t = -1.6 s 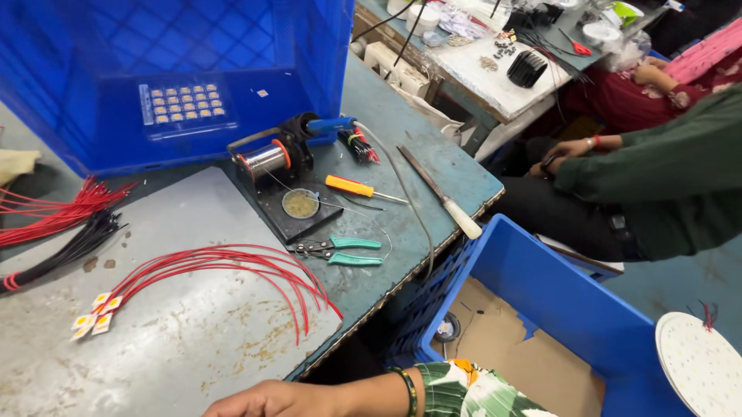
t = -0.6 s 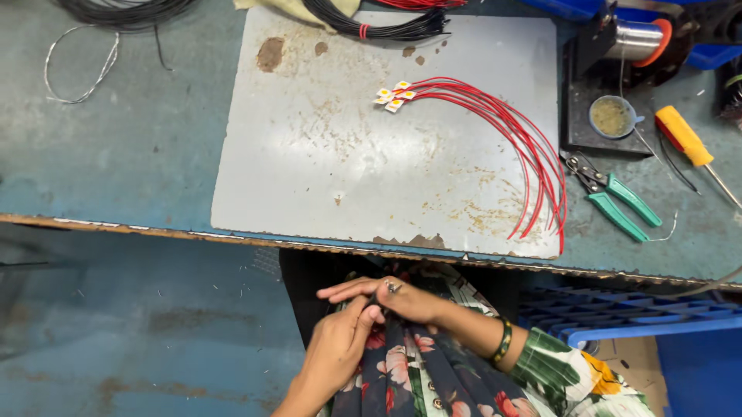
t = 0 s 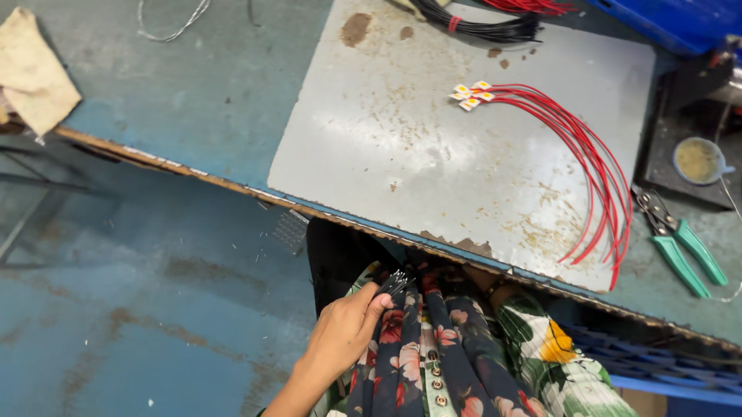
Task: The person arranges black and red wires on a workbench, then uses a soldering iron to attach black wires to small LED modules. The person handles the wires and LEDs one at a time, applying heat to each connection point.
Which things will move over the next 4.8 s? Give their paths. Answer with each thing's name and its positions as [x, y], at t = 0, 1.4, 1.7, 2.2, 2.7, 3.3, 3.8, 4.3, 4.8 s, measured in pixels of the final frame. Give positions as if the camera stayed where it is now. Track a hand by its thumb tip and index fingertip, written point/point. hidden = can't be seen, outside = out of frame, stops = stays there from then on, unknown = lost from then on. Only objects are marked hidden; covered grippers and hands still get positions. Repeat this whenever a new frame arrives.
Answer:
loose bundle of black wires: [394, 286] [329, 248] [320, 259] [412, 294] [427, 282] [421, 278] [414, 274] [417, 269] [420, 271]
left hand: [386, 296]/[373, 304] [337, 259]/[347, 274] [316, 269]/[343, 281] [417, 296]/[422, 298] [360, 243]/[430, 232] [392, 249]/[395, 246] [394, 260]/[392, 251] [405, 280]/[395, 269] [404, 268]/[398, 259]
right hand: [417, 236]/[429, 217] [387, 302]/[370, 271] [360, 298]/[359, 280] [430, 330]/[417, 327] [439, 301]/[434, 312] [435, 295]/[431, 307] [429, 290]/[425, 299] [420, 288]/[426, 283] [428, 288]/[424, 286]

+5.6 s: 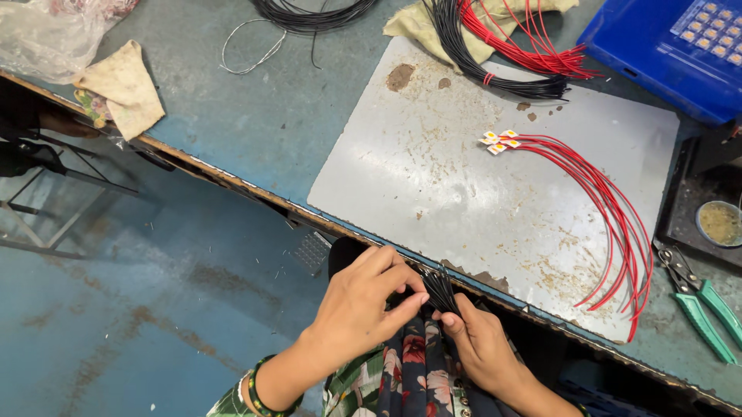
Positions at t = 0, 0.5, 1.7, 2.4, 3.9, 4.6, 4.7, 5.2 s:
loose bundle of black wires: [441, 293] [428, 298] [425, 292] [398, 308] [440, 171] [716, 290] [714, 281] outside
left hand: [422, 297]/[414, 287] [405, 259]/[439, 219] [403, 238]/[468, 228] [434, 230]/[466, 232] [436, 169]/[442, 218] [693, 246]/[709, 268] [689, 245]/[705, 261] [629, 279]/[648, 288]
right hand: [445, 313]/[440, 312] [438, 316]/[429, 322] [435, 303]/[417, 317] [395, 318]/[386, 336] [445, 369]/[449, 298] [701, 305]/[725, 277] [704, 293]/[724, 271] outside

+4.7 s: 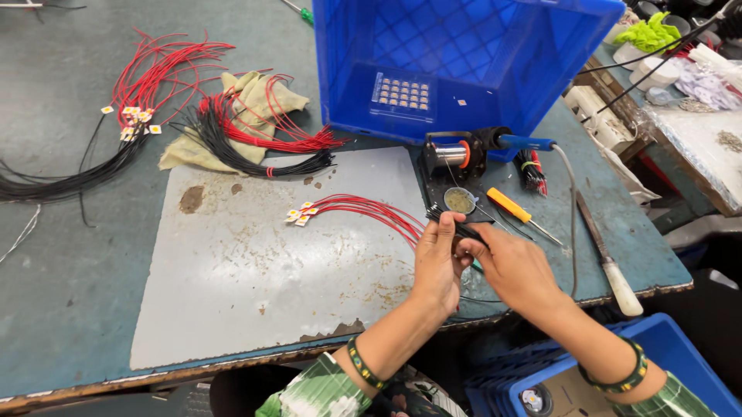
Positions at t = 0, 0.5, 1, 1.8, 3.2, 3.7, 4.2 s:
loose bundle of black wires: [466, 233] [559, 240] [549, 234] [541, 224] [90, 185] [160, 267] [171, 267]
left hand: [444, 218]/[458, 223] [433, 258]/[448, 257] [391, 320]/[399, 319] [390, 321]/[398, 319] [114, 204]/[111, 213] [198, 258]/[183, 258] [212, 258]/[196, 244]
right hand: [464, 244]/[467, 224] [478, 195]/[489, 200] [460, 193]/[480, 197] [460, 185]/[483, 190] [329, 241]/[316, 226] [391, 240]/[390, 222] [425, 273]/[420, 257]

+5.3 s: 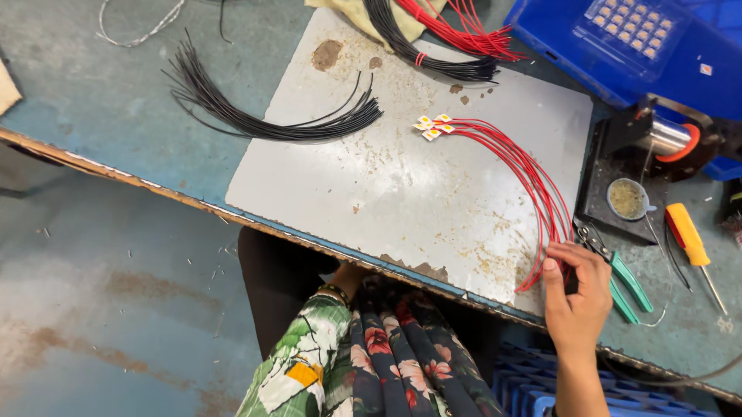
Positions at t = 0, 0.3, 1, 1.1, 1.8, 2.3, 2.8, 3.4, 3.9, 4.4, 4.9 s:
LED module with red wire: hidden hidden hidden hidden [430, 173] [436, 222] [438, 223] [438, 223] [438, 223] [433, 233] [434, 228]
left hand: [393, 263]/[395, 244] [387, 256]/[387, 240] [373, 244]/[371, 231] [369, 244]/[368, 231] [369, 308]/[379, 298] [421, 208]/[420, 163] [408, 183]/[429, 156] [412, 312]/[408, 311] [381, 249]/[370, 239] [384, 288]/[384, 273] [369, 202]/[371, 187]
right hand: [546, 259]/[553, 253] [548, 257]/[554, 254] [541, 255]/[551, 240] [540, 252]/[545, 234] [562, 232]/[561, 223] [477, 203]/[473, 191] [474, 203]/[473, 166] [481, 199]/[486, 172] [477, 197]/[483, 168] [475, 214]/[476, 201] [467, 218]/[467, 203]

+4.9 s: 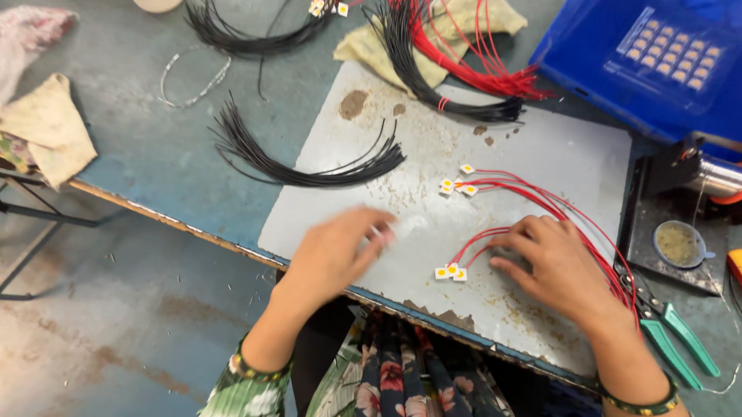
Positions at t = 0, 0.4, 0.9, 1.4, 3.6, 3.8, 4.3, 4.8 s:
LED module with red wire: [452, 270] [437, 261] [431, 230] stops
blue soldering iron: hidden hidden hidden hidden hidden [640, 288] [597, 295] [581, 300]
left hand: [390, 252]/[393, 236] [435, 275]/[442, 258] [389, 203]/[388, 184] [377, 168]/[373, 164] [438, 296]/[435, 286] [441, 293]/[439, 283] [443, 291]/[443, 277] [443, 292]/[444, 278]
right hand: [496, 265]/[495, 249] [486, 270]/[491, 259] [481, 274]/[483, 260] [481, 272]/[471, 250] outside [677, 320]/[698, 282] [606, 323]/[624, 274] [570, 316]/[572, 279]

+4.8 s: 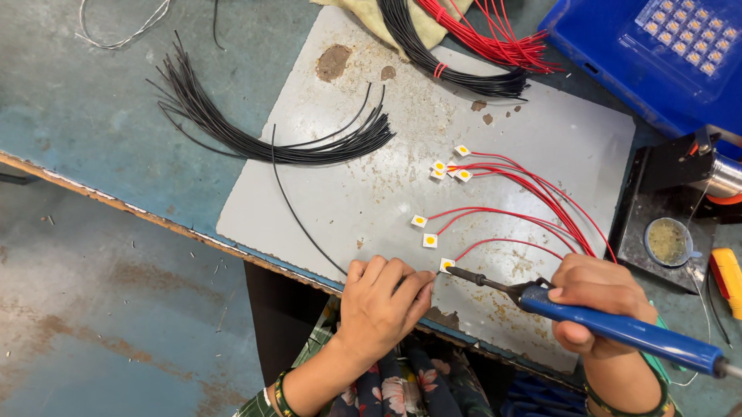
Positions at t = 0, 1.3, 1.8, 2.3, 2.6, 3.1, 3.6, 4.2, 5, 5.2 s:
blue soldering iron: [580, 314] [569, 312] [569, 314] [543, 336] [573, 321] [570, 315] [568, 320] [585, 320] [566, 331] [557, 335]
right hand: [569, 333]/[570, 289] [551, 327]/[554, 285] [550, 328]/[553, 288] [521, 335]/[527, 306] [573, 341]/[574, 297] [561, 321]/[562, 286] [548, 322]/[554, 292] [586, 337]/[587, 296] [544, 334]/[552, 301] [531, 335]/[539, 303]

